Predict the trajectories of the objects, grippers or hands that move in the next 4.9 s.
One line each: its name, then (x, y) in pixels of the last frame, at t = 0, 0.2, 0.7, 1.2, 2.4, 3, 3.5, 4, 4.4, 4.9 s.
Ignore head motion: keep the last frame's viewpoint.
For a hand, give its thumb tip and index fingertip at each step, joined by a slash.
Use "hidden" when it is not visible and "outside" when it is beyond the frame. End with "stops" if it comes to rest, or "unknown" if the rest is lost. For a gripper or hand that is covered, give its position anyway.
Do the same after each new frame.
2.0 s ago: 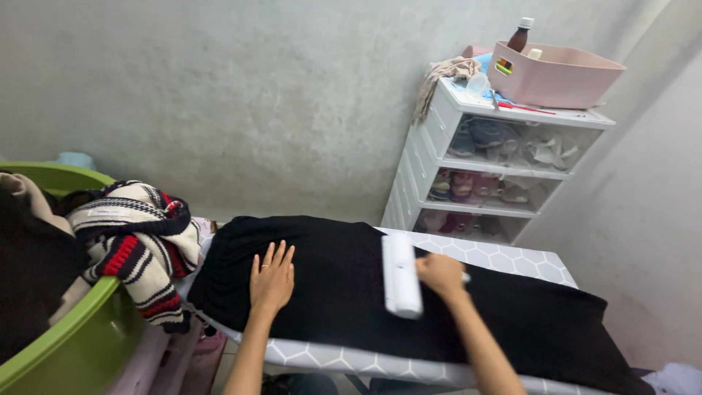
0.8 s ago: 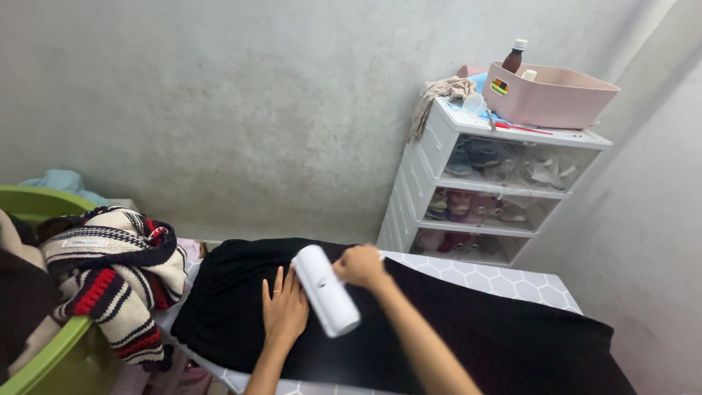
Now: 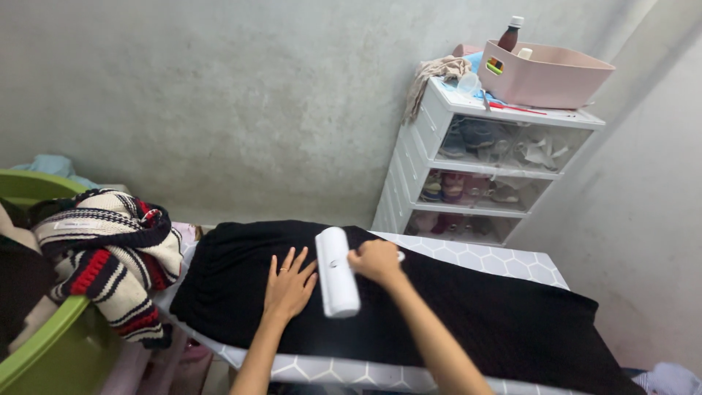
white lint roller: (337, 272) (371, 271) (408, 281) (410, 309) (479, 303) (390, 231) (314, 202) (361, 235) (385, 277) (372, 280)
black trousers: (384, 307) (384, 307) (384, 307) (384, 307) (384, 307) (394, 314) (355, 309) stops
left hand: (316, 276)/(318, 258) (313, 277)/(314, 259) (312, 288)/(309, 266) (301, 291)/(302, 271) (314, 294)/(311, 271) (369, 351)/(378, 323) (268, 335)/(277, 328) (288, 316)/(273, 316) (332, 275)/(327, 253) (307, 278)/(304, 255)
right hand: (353, 254)/(366, 258) (388, 254)/(399, 261) (425, 270)/(438, 274) (431, 291)/(438, 295) (502, 294)/(508, 298) (400, 258)/(405, 246) (328, 231)/(331, 220) (381, 260)/(380, 246) (408, 281)/(405, 271) (395, 280)/(393, 269)

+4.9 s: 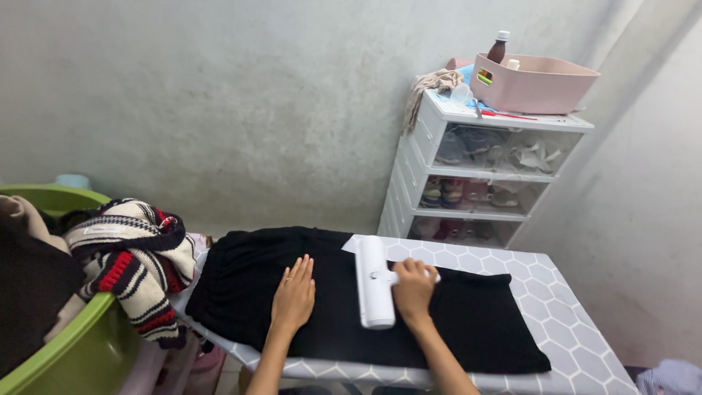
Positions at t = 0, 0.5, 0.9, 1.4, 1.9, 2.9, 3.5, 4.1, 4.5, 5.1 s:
white lint roller: (374, 282) (361, 277) (409, 281) (407, 275) (327, 309) (401, 317) (399, 318) (531, 318) (417, 323) (495, 304)
left hand: (312, 281)/(308, 259) (307, 281)/(304, 260) (305, 279)/(296, 261) (301, 276)/(291, 276) (302, 274)/(292, 276) (312, 284)/(291, 276) (385, 310)/(383, 285) (384, 309)/(379, 286) (383, 309)/(377, 287) (381, 304)/(376, 281)
right hand: (397, 281)/(395, 270) (379, 268)/(378, 268) (426, 272)/(426, 273) (424, 266)/(424, 266) (351, 296)/(352, 297) (420, 309)/(422, 311) (423, 304)/(422, 306) (557, 315)/(551, 311) (437, 311)/(438, 313) (518, 297)/(518, 300)

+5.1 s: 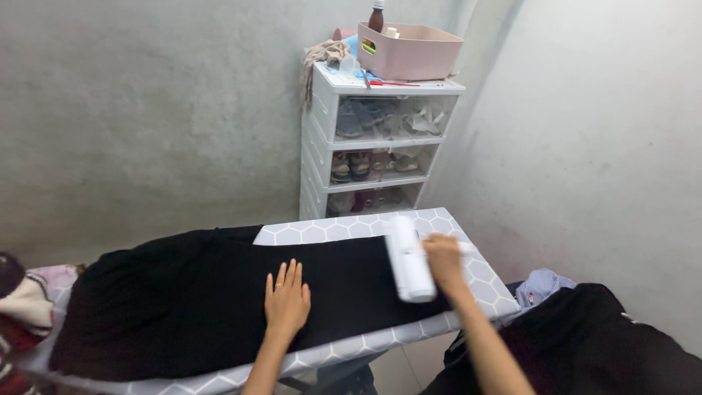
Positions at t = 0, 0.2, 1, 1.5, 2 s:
white lint roller: (409, 258) (324, 272) (385, 254) (400, 262) (390, 269)
left hand: (305, 286)/(297, 264) (303, 277)/(296, 257) (298, 278)/(290, 258) (286, 280)/(282, 260) (294, 281)/(285, 262)
right hand: (426, 247)/(427, 250) (341, 256)/(339, 254) (400, 243)/(397, 242) (413, 256)/(414, 255) (406, 258)/(407, 259)

